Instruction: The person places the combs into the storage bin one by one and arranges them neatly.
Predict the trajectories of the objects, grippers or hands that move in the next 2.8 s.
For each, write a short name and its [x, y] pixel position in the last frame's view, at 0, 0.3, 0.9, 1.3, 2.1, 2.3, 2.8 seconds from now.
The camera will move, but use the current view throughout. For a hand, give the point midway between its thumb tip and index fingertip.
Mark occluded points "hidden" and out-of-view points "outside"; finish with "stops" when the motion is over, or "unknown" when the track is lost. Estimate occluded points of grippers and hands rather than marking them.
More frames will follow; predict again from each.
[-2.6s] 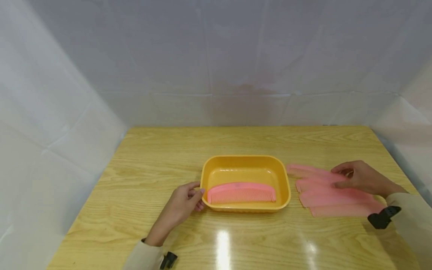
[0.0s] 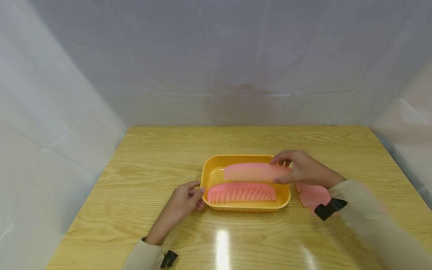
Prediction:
pink plastic comb: [258, 173] [249, 178] [242, 190] stops
right hand: [263, 172] [255, 176] [246, 186] [244, 189] [244, 188] [248, 183] [269, 170]

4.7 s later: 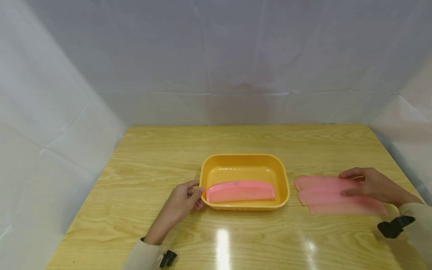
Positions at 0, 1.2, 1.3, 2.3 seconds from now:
pink plastic comb: [329, 184] [326, 181] [326, 181] [322, 172]
right hand: [329, 183] [327, 183] [327, 183] [325, 175]

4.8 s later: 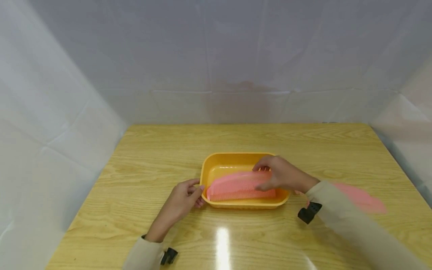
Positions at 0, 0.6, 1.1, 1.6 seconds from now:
right hand: [248, 179] [243, 185] [243, 186] [249, 180]

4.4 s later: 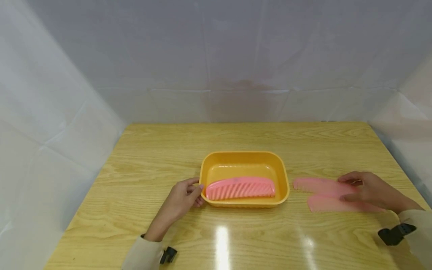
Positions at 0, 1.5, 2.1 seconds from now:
pink plastic comb: [330, 187] [325, 174] [313, 166]
right hand: [328, 188] [327, 176] [315, 168]

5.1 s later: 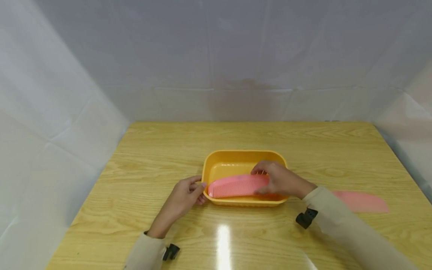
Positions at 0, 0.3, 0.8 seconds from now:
right hand: [246, 183] [246, 184] [259, 174]

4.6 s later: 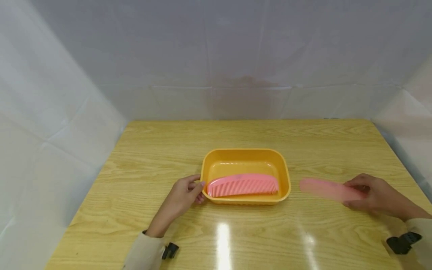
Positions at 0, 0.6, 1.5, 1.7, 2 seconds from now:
pink plastic comb: [335, 191] [332, 189] [328, 177] [325, 171] [314, 165]
right hand: [334, 192] [332, 190] [330, 182] [327, 176] [316, 169]

